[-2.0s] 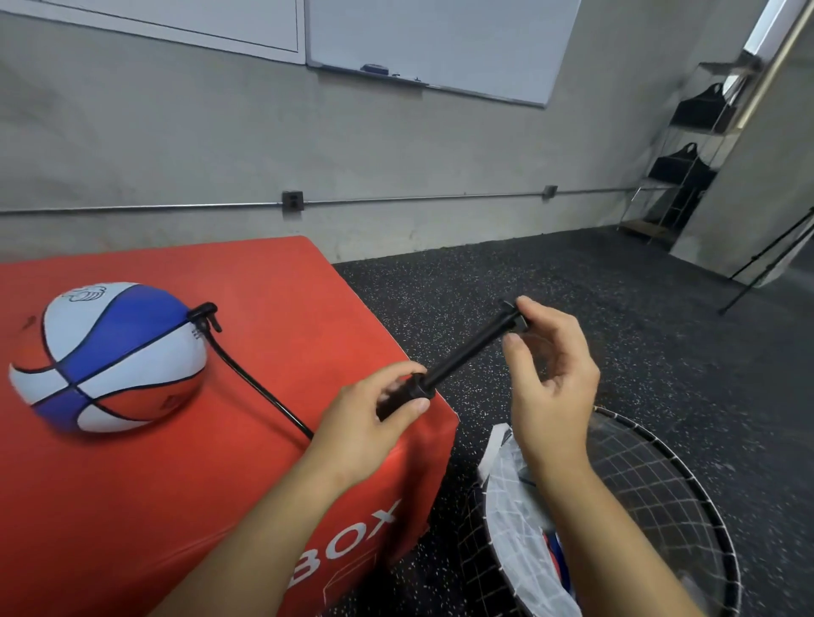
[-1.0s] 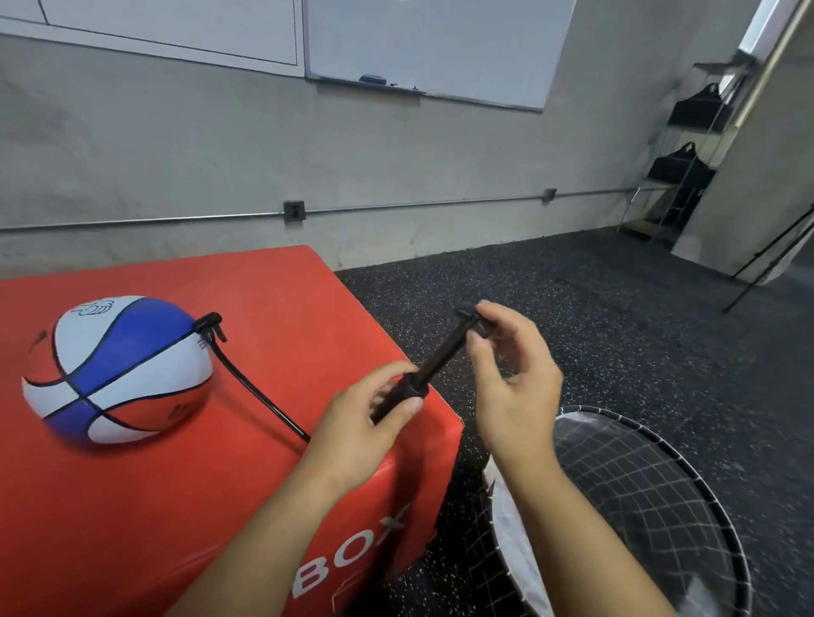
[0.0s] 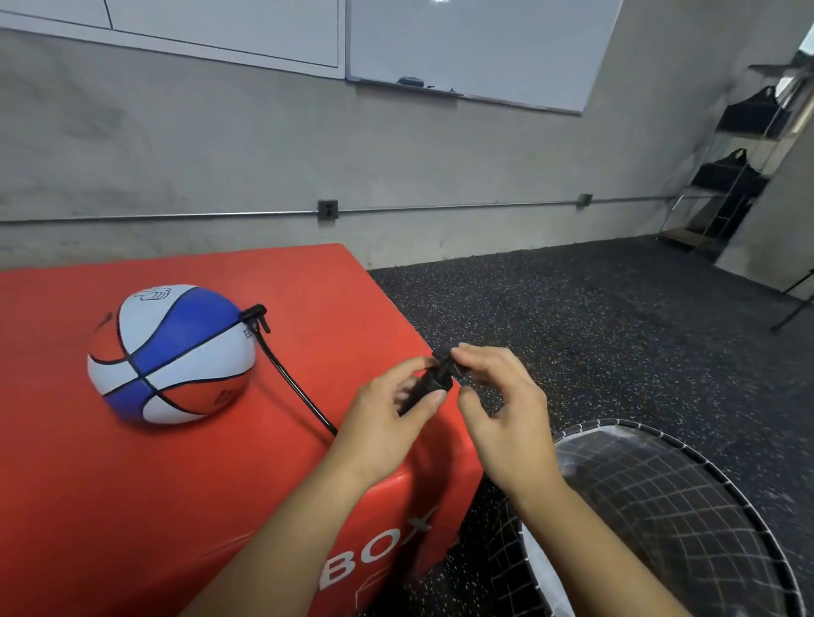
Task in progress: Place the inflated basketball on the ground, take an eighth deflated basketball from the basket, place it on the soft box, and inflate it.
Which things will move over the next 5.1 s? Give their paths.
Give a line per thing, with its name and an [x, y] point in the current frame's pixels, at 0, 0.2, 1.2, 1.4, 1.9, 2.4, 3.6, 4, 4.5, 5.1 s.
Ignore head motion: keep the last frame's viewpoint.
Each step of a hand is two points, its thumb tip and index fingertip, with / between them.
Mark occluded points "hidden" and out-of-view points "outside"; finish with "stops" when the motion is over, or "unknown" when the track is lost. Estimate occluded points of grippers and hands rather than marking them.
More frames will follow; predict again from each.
inflated red, white and blue basketball: [172, 355] [172, 355] [162, 351] [141, 358] [89, 375] [100, 372] [97, 367] [78, 375] [74, 375] [67, 378]
black hand pump with hose: [417, 397] [399, 396] [313, 375] [308, 376] [258, 366] [265, 388] [268, 397] [269, 415] [258, 413] [247, 407]
left hand: [439, 396]/[445, 362] [412, 390]/[411, 350] [187, 376]/[130, 294] [166, 377]/[105, 298] [74, 388]/[64, 315] [99, 368]/[83, 307] [133, 407]/[88, 312] [106, 414]/[55, 314] [110, 415]/[56, 314] [118, 350]/[122, 333]
right hand: [469, 391]/[454, 353] [427, 374]/[423, 334] [293, 345]/[280, 315] [281, 346]/[272, 315] [231, 336]/[216, 314] [183, 345]/[168, 303] [177, 328]/[168, 328] [197, 328]/[186, 326] [163, 348]/[161, 322] [152, 346]/[151, 323]

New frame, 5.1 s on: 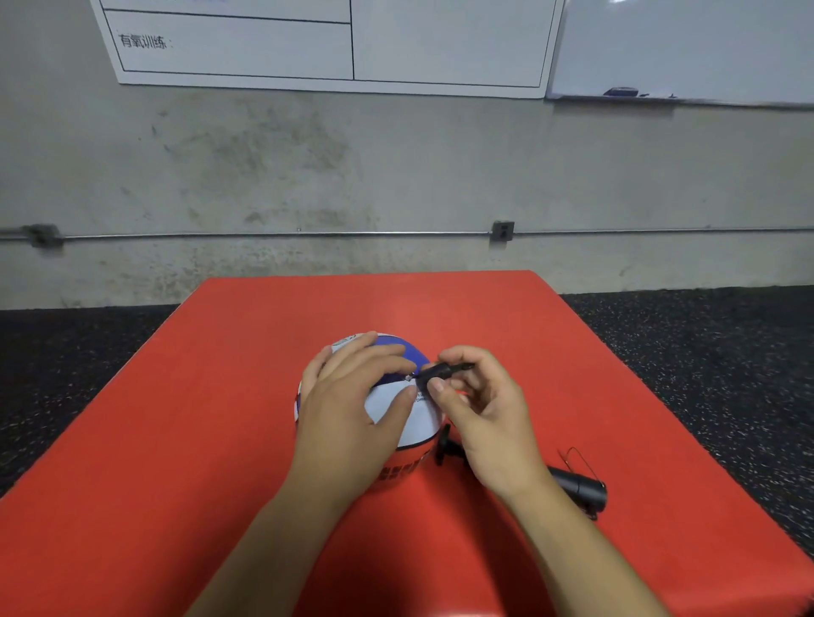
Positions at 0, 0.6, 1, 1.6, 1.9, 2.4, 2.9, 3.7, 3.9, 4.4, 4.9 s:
inflated red, white and blue basketball: [373, 407] [362, 408] [362, 409] [352, 412] [350, 411] [349, 410] [355, 417] stops
black hand pump with hose: [525, 473] [517, 476] [508, 476] [503, 483] [500, 494] [499, 495] [499, 496] [486, 501] [488, 501] [494, 503] [497, 506]
left hand: [410, 386]/[415, 369] [385, 376]/[395, 376] [376, 376]/[382, 373] [369, 374]/[371, 375] [362, 371]/[362, 372] [361, 371]/[368, 365] [362, 359]/[379, 345] [411, 376]/[421, 377] [417, 375]/[429, 374] [410, 372]/[421, 374] [428, 377]/[435, 350]
right hand: [433, 384]/[439, 362] [416, 388]/[422, 362] [407, 385]/[413, 362] [399, 386]/[406, 365] [394, 385]/[400, 362] [393, 388]/[398, 366] [415, 376]/[429, 350] [439, 382]/[455, 351] [440, 381]/[456, 355] [447, 377]/[445, 364] [456, 364]/[420, 343]

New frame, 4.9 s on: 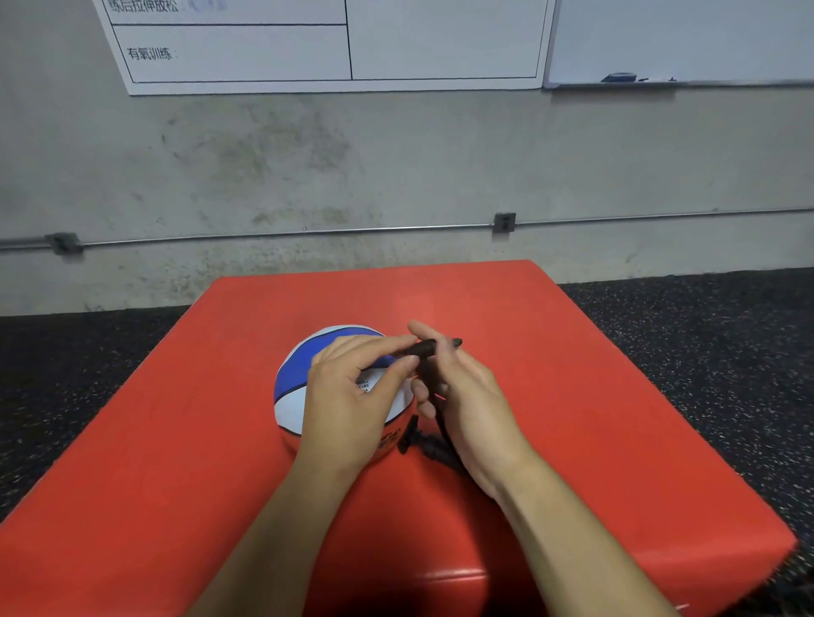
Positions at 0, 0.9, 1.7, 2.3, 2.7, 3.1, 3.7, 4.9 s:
inflated red, white and blue basketball: [345, 394] [341, 395] [197, 435] hidden hidden hidden hidden outside
left hand: [410, 354]/[415, 330] [367, 409]/[317, 317] [240, 481]/[147, 339] unknown
right hand: [435, 341]/[404, 326] [441, 363]/[451, 322] [308, 398]/[323, 343] outside unknown

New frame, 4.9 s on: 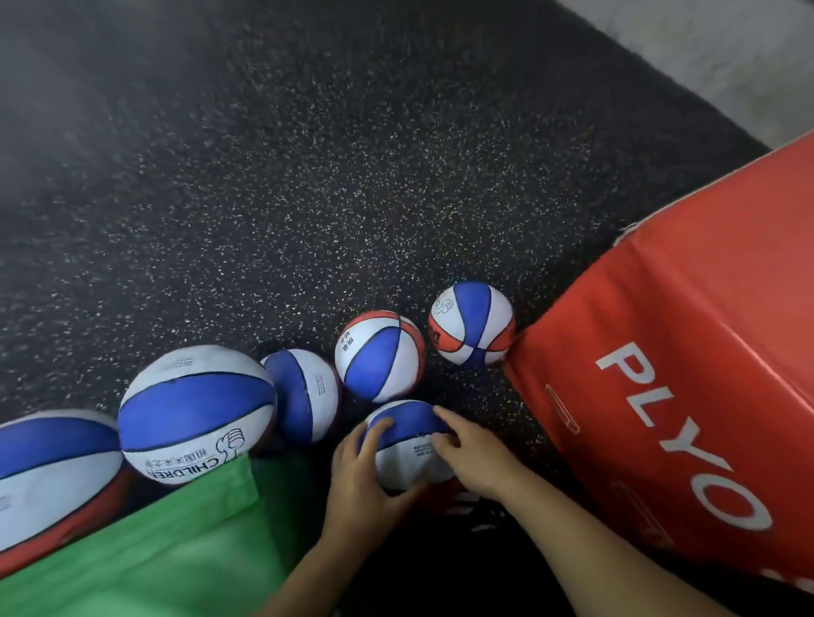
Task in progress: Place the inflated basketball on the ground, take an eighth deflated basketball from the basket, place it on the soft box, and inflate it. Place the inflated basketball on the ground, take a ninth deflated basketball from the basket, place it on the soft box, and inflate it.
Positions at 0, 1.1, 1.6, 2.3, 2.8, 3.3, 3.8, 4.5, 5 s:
inflated red, white and blue basketball: [407, 448] [400, 494] hidden hidden hidden hidden hidden hidden hidden
left hand: [430, 481]/[393, 418] [704, 432]/[672, 327] unknown
right hand: [433, 434]/[435, 405] [793, 475]/outside unknown

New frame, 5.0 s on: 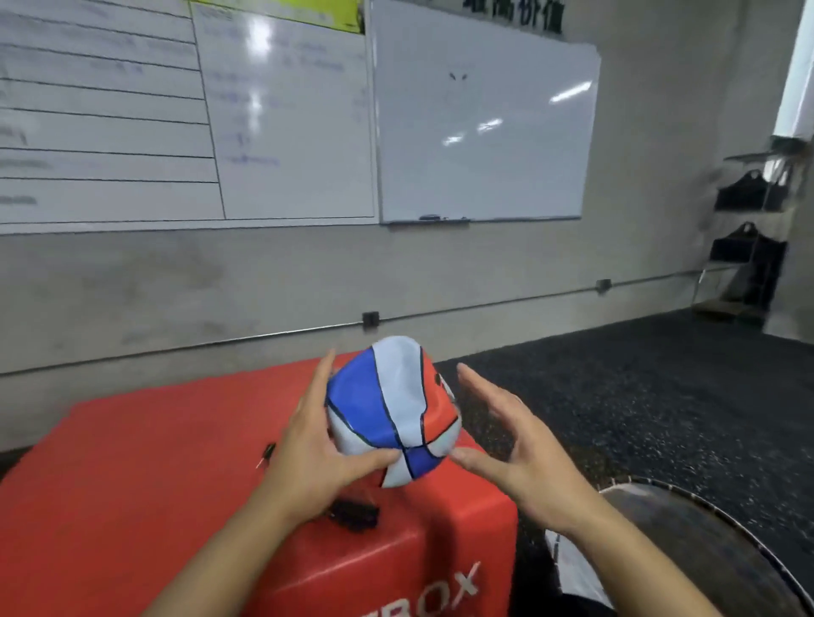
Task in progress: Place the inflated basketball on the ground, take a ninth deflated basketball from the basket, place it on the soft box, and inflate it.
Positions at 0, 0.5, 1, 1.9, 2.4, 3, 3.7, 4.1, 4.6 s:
deflated red, white and blue basketball: [393, 411] [232, 449] [213, 487] [195, 508] [208, 506] [198, 520] [201, 511] [204, 507] [183, 498]
left hand: [401, 470]/[340, 348] [225, 497]/[163, 371] [210, 534]/[151, 429] [166, 522]/[115, 462] [172, 519]/[137, 462] [187, 537]/[142, 451] [201, 555]/[157, 460] [203, 537]/[166, 452] [183, 525]/[147, 451]
right hand: [444, 454]/[457, 368] [267, 475]/[261, 444] [240, 487]/[233, 459] [247, 483]/[252, 455] [236, 515]/[243, 458] [235, 503]/[247, 464] [230, 544]/[218, 490] [267, 481]/[256, 454] [260, 463]/[265, 435]

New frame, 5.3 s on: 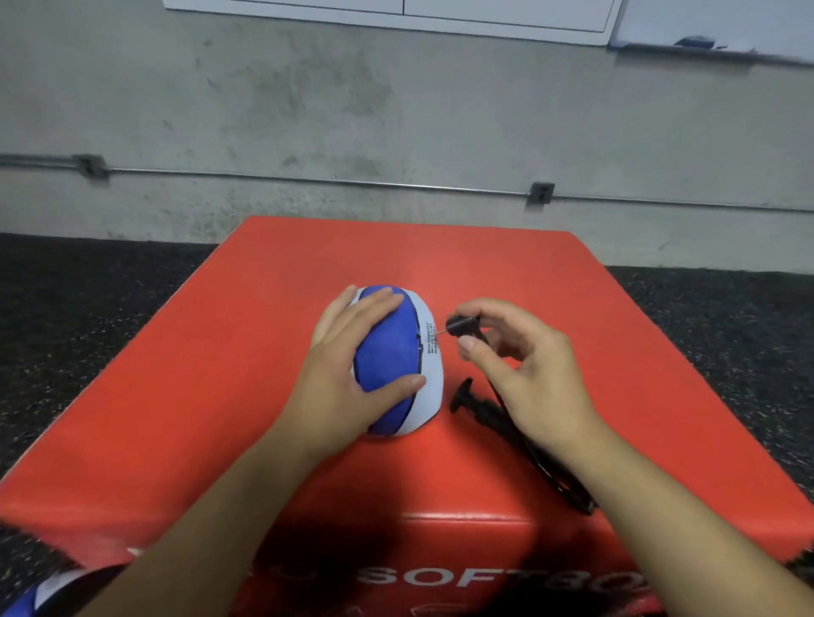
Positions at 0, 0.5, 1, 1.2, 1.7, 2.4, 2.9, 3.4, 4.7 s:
black hand pump with hose: [524, 443] [535, 450] [525, 449] [517, 447] [503, 440] [520, 440] [528, 440] [517, 390] [571, 414]
deflated red, white and blue basketball: [392, 361] [395, 364] [396, 363] [394, 363] [389, 360] [384, 365] [385, 366] [373, 368] [381, 354]
left hand: [418, 379]/[396, 297] [425, 382]/[409, 312] [429, 380]/[415, 311] [427, 380]/[410, 305] [417, 368]/[401, 308] [415, 371]/[395, 318] [420, 400]/[397, 316] [401, 411]/[367, 303] [561, 397]/[569, 350]
right hand: [462, 343]/[457, 313] [457, 347]/[450, 319] [452, 346]/[441, 322] [451, 336]/[442, 302] [438, 337]/[430, 316] [411, 354]/[397, 341] [495, 385]/[486, 373] [495, 393]/[489, 354] [549, 397]/[556, 390]

